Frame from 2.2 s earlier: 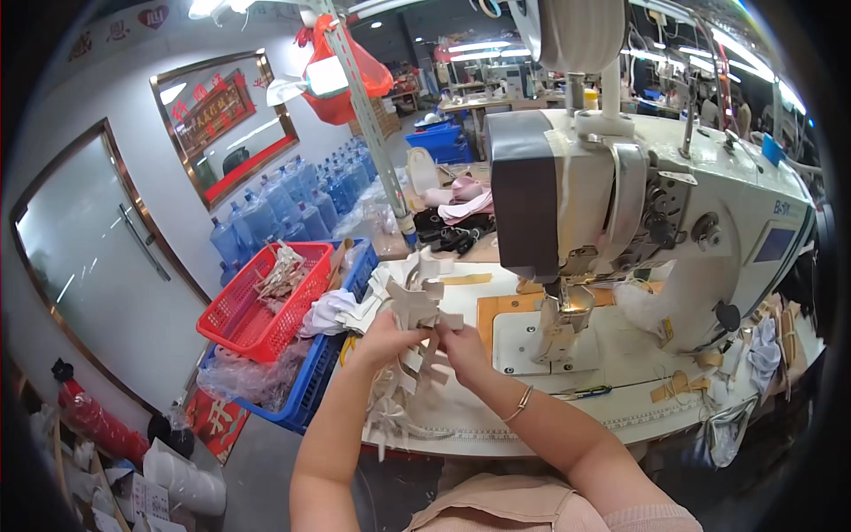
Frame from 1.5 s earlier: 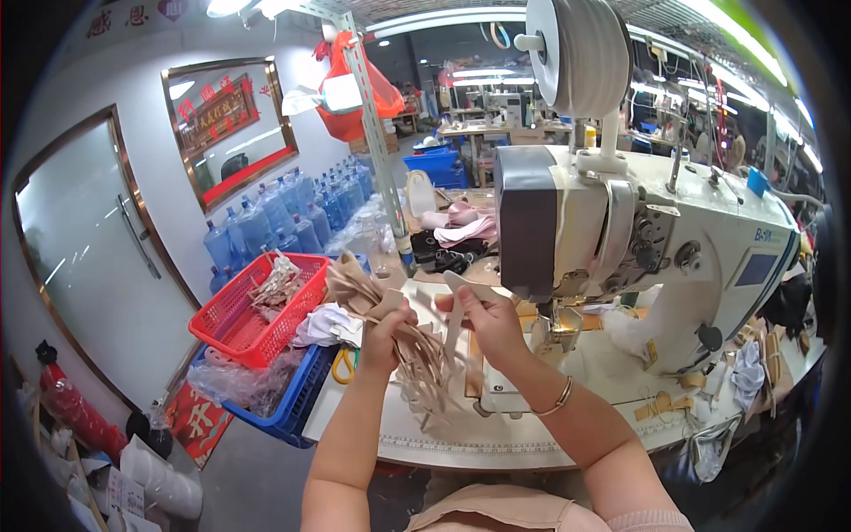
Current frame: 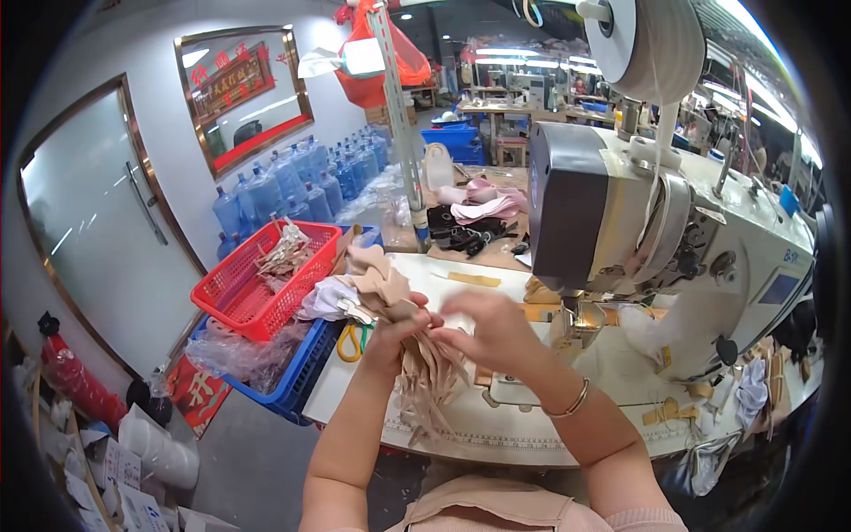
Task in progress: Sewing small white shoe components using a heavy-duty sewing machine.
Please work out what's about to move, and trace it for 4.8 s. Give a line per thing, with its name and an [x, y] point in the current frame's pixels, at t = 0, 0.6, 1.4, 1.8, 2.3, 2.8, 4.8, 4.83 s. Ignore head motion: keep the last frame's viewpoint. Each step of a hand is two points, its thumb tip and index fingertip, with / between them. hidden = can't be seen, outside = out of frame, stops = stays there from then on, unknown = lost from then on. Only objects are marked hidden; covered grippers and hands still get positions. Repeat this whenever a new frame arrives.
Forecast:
bundle of sewn beige and white shoe uppers: [410, 335] [425, 349] [390, 348] [405, 352] [416, 354] [468, 389] [490, 356] [487, 351]
left hand: [421, 319]/[424, 299] [445, 332]/[438, 301] [363, 317]/[386, 287] [381, 321]/[414, 293] [396, 328]/[429, 299] [497, 396]/[498, 358] [495, 389]/[504, 357] [491, 387]/[493, 351]
right hand: [438, 352]/[438, 298] [418, 302]/[415, 237] [590, 427]/[599, 401] [647, 408]/[652, 391] [666, 389]/[668, 380] [525, 361]/[515, 351] [463, 386]/[477, 341] [464, 369]/[474, 333]

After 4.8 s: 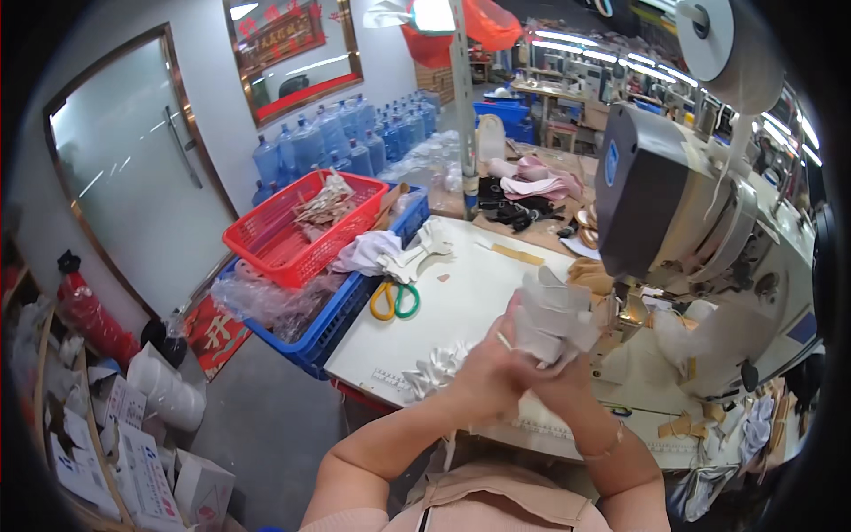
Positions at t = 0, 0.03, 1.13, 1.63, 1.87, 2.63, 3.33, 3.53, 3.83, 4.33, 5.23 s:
bundle of sewn beige and white shoe uppers: [532, 332] [529, 327] [250, 309] stops
pile of white flower-shaped straps: [326, 203] [326, 203] [324, 196] [338, 205] [334, 208] [465, 260] [500, 323] [504, 322] [498, 318] [491, 321] [515, 330]
stack of white Y-shaped shoe pieces: [419, 253] [419, 253] [419, 253] [419, 253] [419, 253] [419, 253] [419, 253] [419, 253] [419, 253] [415, 249] [568, 408]
left hand: [532, 367]/[546, 336] [528, 365]/[536, 327] [318, 212]/[315, 202] [334, 235]/[341, 190] [324, 220]/[332, 198] [450, 258]/[457, 254] [327, 217]/[328, 210] [322, 230]/[324, 224] [353, 177]/[354, 174] [427, 264]/[417, 246] [560, 437]/[576, 397]
right hand: [505, 359]/[525, 314] [509, 341]/[523, 305] [542, 443]/[545, 432] [552, 453]/[554, 438] [556, 447]/[555, 431] [503, 383]/[519, 352] [480, 359]/[491, 322] [487, 358]/[493, 320] [478, 360]/[502, 315] [522, 330]/[522, 311] [565, 426]/[572, 414]

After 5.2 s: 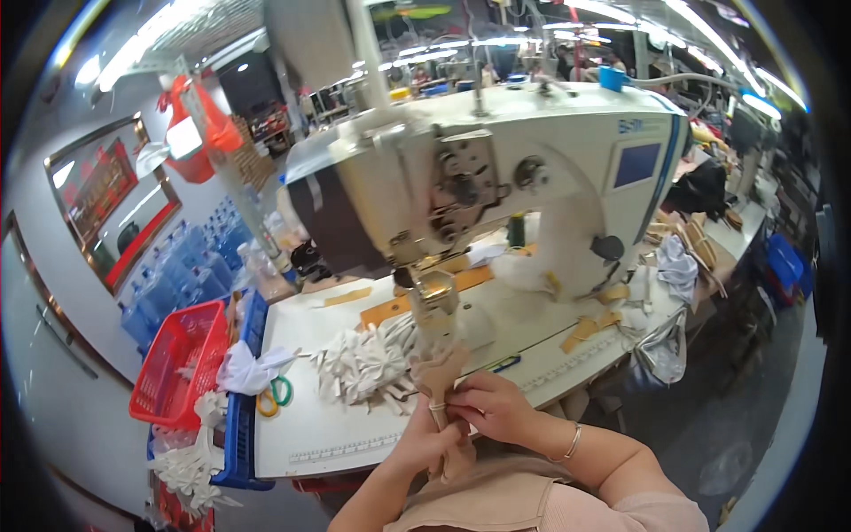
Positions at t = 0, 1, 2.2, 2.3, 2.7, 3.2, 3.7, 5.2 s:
pile of white flower-shaped straps: [366, 364] [366, 364] [366, 364] [366, 364] [366, 364] [366, 364] [366, 364] [513, 293]
stack of white Y-shaped shoe pieces: [440, 399] [484, 404] [495, 393] [505, 395] [480, 405] [331, 414] [290, 434] [290, 434]
left hand: [461, 423]/[452, 383] [497, 415]/[499, 410] [497, 421]/[501, 393] [496, 432]/[506, 411] [458, 423]/[462, 381] [342, 414]/[338, 404] [348, 393]/[297, 359] [515, 320]/[512, 264]
right hand: [455, 412]/[448, 401] [581, 479]/[580, 479] [515, 339]/[520, 332] [518, 338]/[522, 332] [531, 402]/[523, 394] [574, 341]/[569, 326] [562, 335]/[564, 327] [506, 325]/[525, 294]

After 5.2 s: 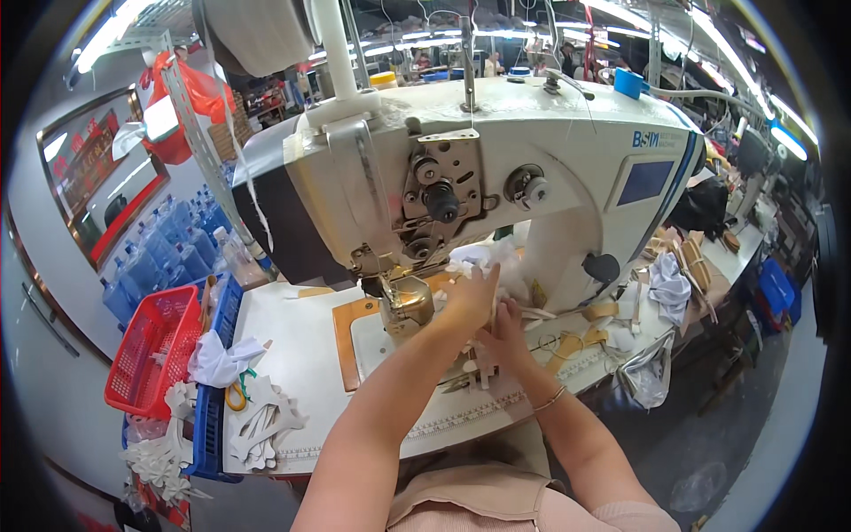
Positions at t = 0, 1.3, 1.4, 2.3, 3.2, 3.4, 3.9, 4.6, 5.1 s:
pile of white flower-shaped straps: [492, 299] [481, 319] [481, 319] [495, 311] [287, 376] [313, 395] [289, 392] stops
stack of white Y-shaped shoe pieces: [262, 422] [314, 417] [365, 413] [461, 429] [442, 403] [438, 419] stops
left hand: [492, 327]/[494, 268] [318, 428]/[311, 413] [352, 421]/[354, 409] [507, 330]/[454, 274] [282, 370]/[249, 355] [294, 383]/[262, 373] [505, 323]/[488, 285] [318, 383]/[310, 372] [265, 396]/[226, 387]
right hand: [482, 332]/[505, 301] [523, 385]/[521, 375] [564, 352]/[566, 335] [447, 446]/[447, 418] [461, 436]/[456, 408] [486, 400]/[488, 370] [506, 335]/[517, 312] [545, 359]/[549, 343] [364, 400]/[344, 388]

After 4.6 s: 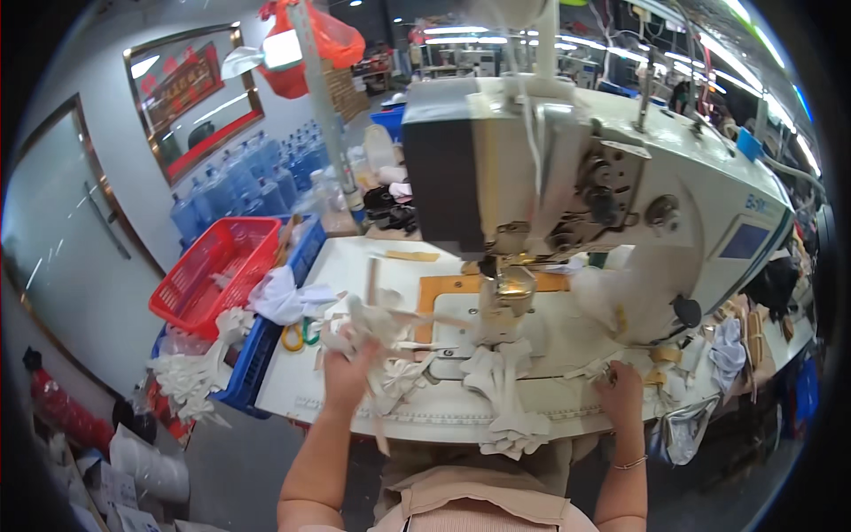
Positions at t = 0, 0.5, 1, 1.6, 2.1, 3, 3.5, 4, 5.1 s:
stack of white Y-shaped shoe pieces: [505, 399] [505, 399] [514, 387] [537, 372] [538, 347] stops
single white Y-shaped shoe piece: hidden hidden hidden hidden [547, 397] [480, 367] [480, 372] [489, 365] [500, 294]
left hand: [384, 350]/[377, 336] [318, 349]/[280, 330] [535, 431]/[534, 406] [398, 383]/[393, 371] [429, 374]/[415, 347] [456, 375]/[452, 373] [458, 381]/[451, 378] [465, 381]/[461, 371] [476, 293]/[476, 291]
right hand: [600, 383]/[608, 368] [428, 378]/[413, 362] [521, 378]/[538, 376] [573, 321]/[580, 328] [537, 379]/[548, 386] [486, 385]/[486, 390] [481, 389]/[478, 393] [481, 378]/[479, 381] [499, 310]/[505, 290]

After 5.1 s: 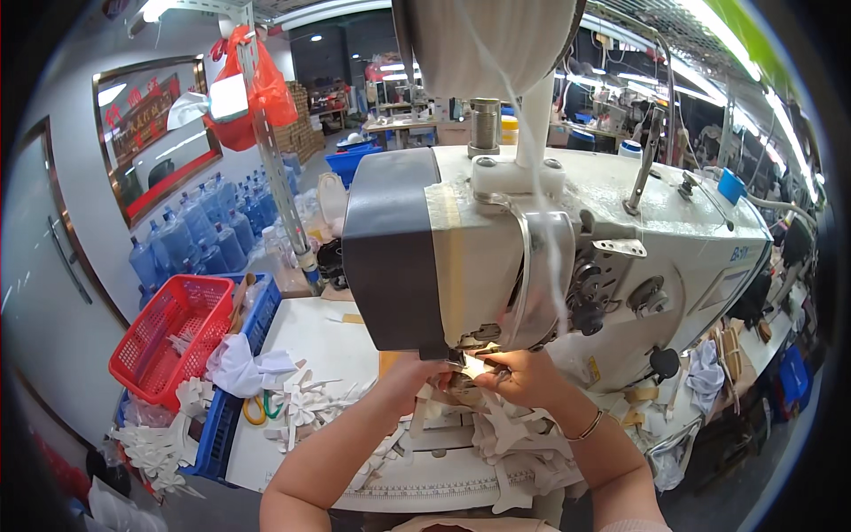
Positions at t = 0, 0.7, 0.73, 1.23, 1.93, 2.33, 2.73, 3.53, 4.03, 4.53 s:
left hand: [450, 365]/[450, 363] [449, 368]/[451, 363] [449, 368]/[451, 363] [450, 365]/[452, 360] [446, 363]/[450, 357] [453, 396]/[466, 381] [456, 393]/[470, 380] [452, 388]/[466, 375] [437, 387]/[454, 374] [440, 386]/[454, 373]
right hand: [474, 382]/[479, 358] [477, 387]/[473, 354] [477, 387]/[473, 354] [478, 382]/[479, 354] [479, 390]/[485, 360] [511, 347]/[499, 331] [511, 353]/[510, 348] [516, 346]/[507, 333] [496, 389]/[484, 365] [507, 374]/[488, 359]

